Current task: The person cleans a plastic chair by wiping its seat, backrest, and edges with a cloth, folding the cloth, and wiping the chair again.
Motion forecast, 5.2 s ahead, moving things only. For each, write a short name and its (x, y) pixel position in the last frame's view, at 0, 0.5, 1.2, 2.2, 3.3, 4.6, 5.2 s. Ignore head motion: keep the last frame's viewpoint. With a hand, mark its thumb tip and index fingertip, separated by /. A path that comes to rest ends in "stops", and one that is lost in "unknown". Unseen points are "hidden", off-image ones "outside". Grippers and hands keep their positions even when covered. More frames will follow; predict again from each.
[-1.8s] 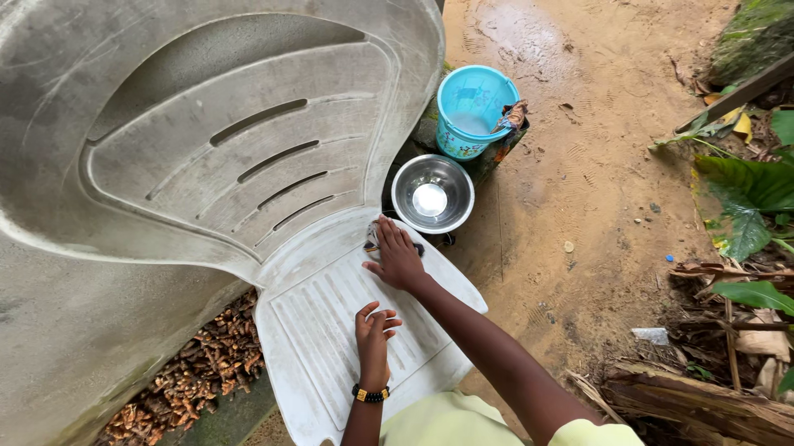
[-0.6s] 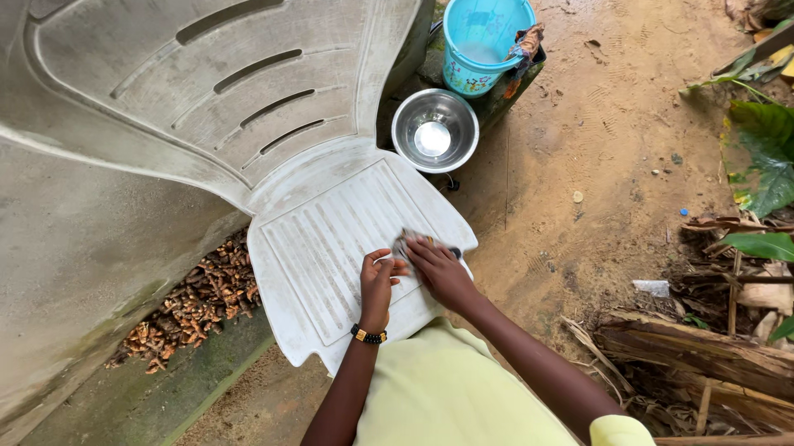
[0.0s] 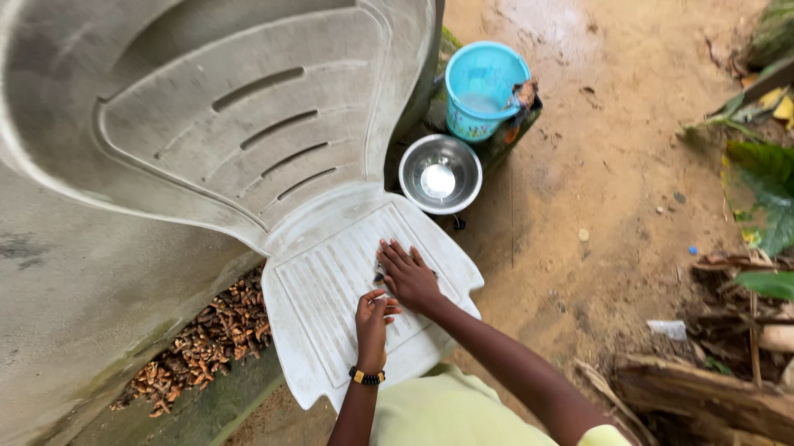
small grey patterned cloth: (388, 269) (412, 319) (331, 224) (327, 257) (337, 267) (463, 271) (471, 285)
left hand: (382, 299)/(384, 292) (380, 301)/(383, 293) (348, 301)/(352, 294) (341, 307)/(348, 302) (326, 331)/(331, 325) (422, 357)/(398, 299) (475, 341)/(452, 282)
right hand: (387, 281)/(379, 255) (413, 330)/(400, 300) (337, 242)/(328, 214) (327, 272)/(317, 240) (362, 280)/(339, 268) (457, 279)/(452, 282) (473, 295)/(466, 286)

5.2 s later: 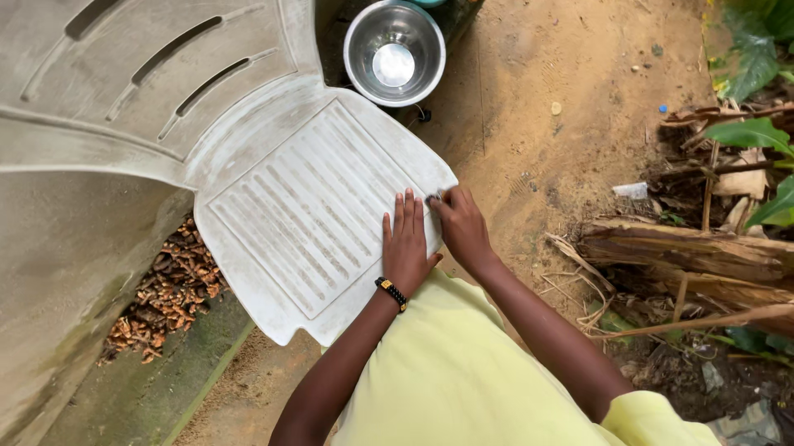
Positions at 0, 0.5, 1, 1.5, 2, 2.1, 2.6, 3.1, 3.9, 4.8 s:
small grey patterned cloth: (438, 199) (405, 164) (378, 138) (372, 155) (337, 88) (330, 88) (339, 73) (397, 124) (415, 152) (420, 151)
left hand: (443, 257)/(416, 197) (428, 230)/(402, 188) (396, 187)/(364, 154) (360, 163)/(323, 138) (368, 146)/(325, 121) (365, 146)/(322, 121) (367, 140)/(324, 112) (364, 142)/(327, 111) (391, 165)/(363, 131) (418, 175)/(384, 139)
right hand: (440, 210)/(432, 200) (409, 176)/(402, 166) (385, 149)/(377, 140) (373, 161)/(369, 154) (344, 101)/(336, 92) (341, 100)/(333, 92) (357, 88)/(341, 71) (402, 132)/(397, 110) (419, 157)/(414, 131) (424, 157)/(419, 138)

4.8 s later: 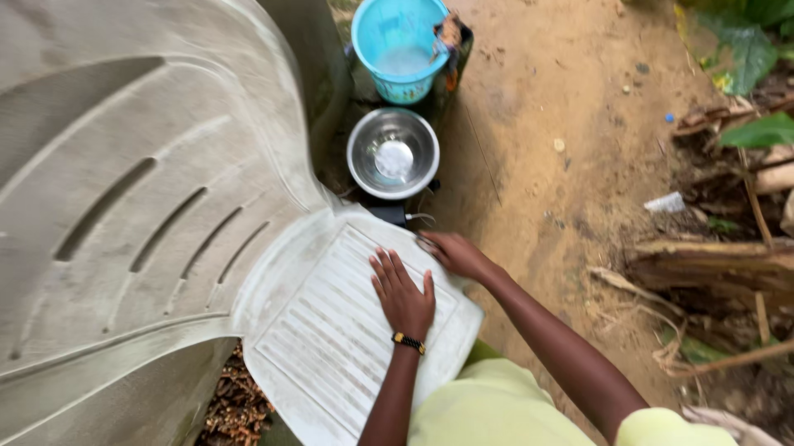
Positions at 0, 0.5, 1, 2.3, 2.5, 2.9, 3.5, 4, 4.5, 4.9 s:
small grey patterned cloth: (427, 244) (452, 259) (463, 275) (457, 276) (459, 283) (475, 300) (461, 300) (462, 291) (465, 293) (486, 309)
left hand: (429, 272)/(390, 250) (429, 272)/(391, 249) (473, 300)/(457, 266) (499, 263)/(492, 247) (495, 259)/(489, 246) (490, 253)/(485, 243) (488, 254)/(483, 243) (490, 254)/(485, 245) (494, 254)/(490, 244) (474, 266)/(471, 248)
right hand: (431, 249)/(422, 232) (454, 268)/(447, 246) (468, 265)/(456, 258) (462, 263)/(450, 260) (462, 271)/(451, 268) (477, 289)/(469, 285) (462, 294)/(453, 287) (458, 286)/(448, 283) (467, 290)/(464, 281) (487, 320)/(484, 298)

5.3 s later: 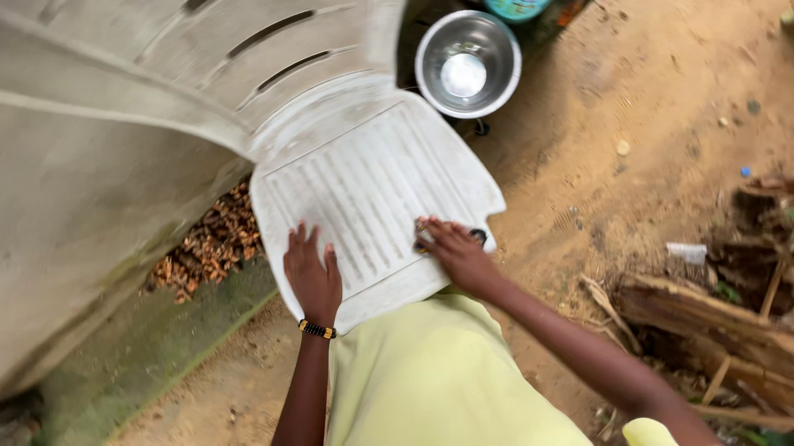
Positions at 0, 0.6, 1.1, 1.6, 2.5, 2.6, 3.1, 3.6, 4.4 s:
small grey patterned cloth: (437, 237) (344, 222) (287, 263) (261, 269) (246, 219) (248, 221) (281, 199) (276, 259) (300, 339)
left hand: (333, 245)/(318, 228) (279, 287)/(272, 278) (286, 284)/(273, 282) (284, 298)/(267, 302) (284, 313)/(262, 303) (285, 311)/(265, 301) (274, 300)/(261, 292) (274, 322)/(289, 310) (318, 338)/(340, 314)
right hand: (444, 253)/(422, 234) (351, 232)/(335, 239) (296, 263)/(269, 275) (265, 273)/(259, 285) (255, 225)/(247, 233) (258, 224)/(250, 236) (281, 216)/(282, 212) (280, 287)/(273, 283) (319, 366)/(321, 367)

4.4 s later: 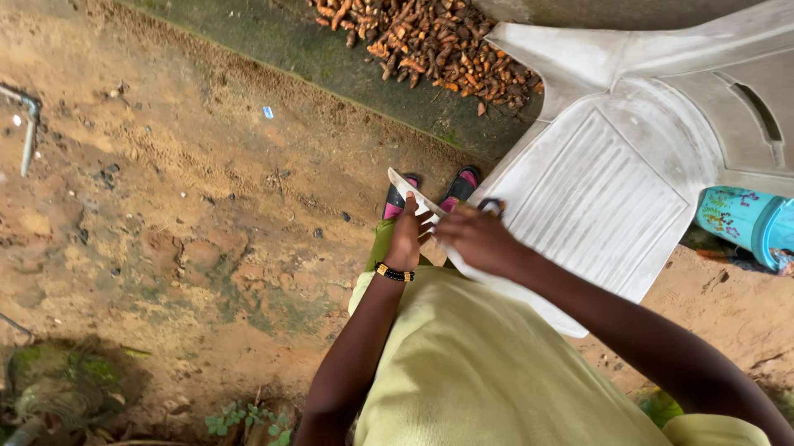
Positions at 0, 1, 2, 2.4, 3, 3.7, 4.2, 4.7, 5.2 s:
small grey patterned cloth: (474, 214) (442, 213) (453, 227) (528, 173) (534, 156) (515, 167) (611, 146) (639, 170) (662, 230)
left hand: (409, 197)/(422, 202) (381, 218)/(424, 226) (376, 213)/(418, 224) (412, 196)/(430, 194) (483, 197)/(492, 177) (573, 205)/(575, 171) (580, 188)/(585, 154) (582, 183)/(572, 149) (559, 182)/(547, 139)
right hand: (453, 243)/(444, 241) (423, 229)/(424, 208) (437, 251)/(428, 234) (522, 211)/(505, 180) (524, 191)/(528, 156) (513, 197)/(530, 168) (594, 166)/(627, 139) (627, 169)/(648, 159) (648, 239)/(657, 223)

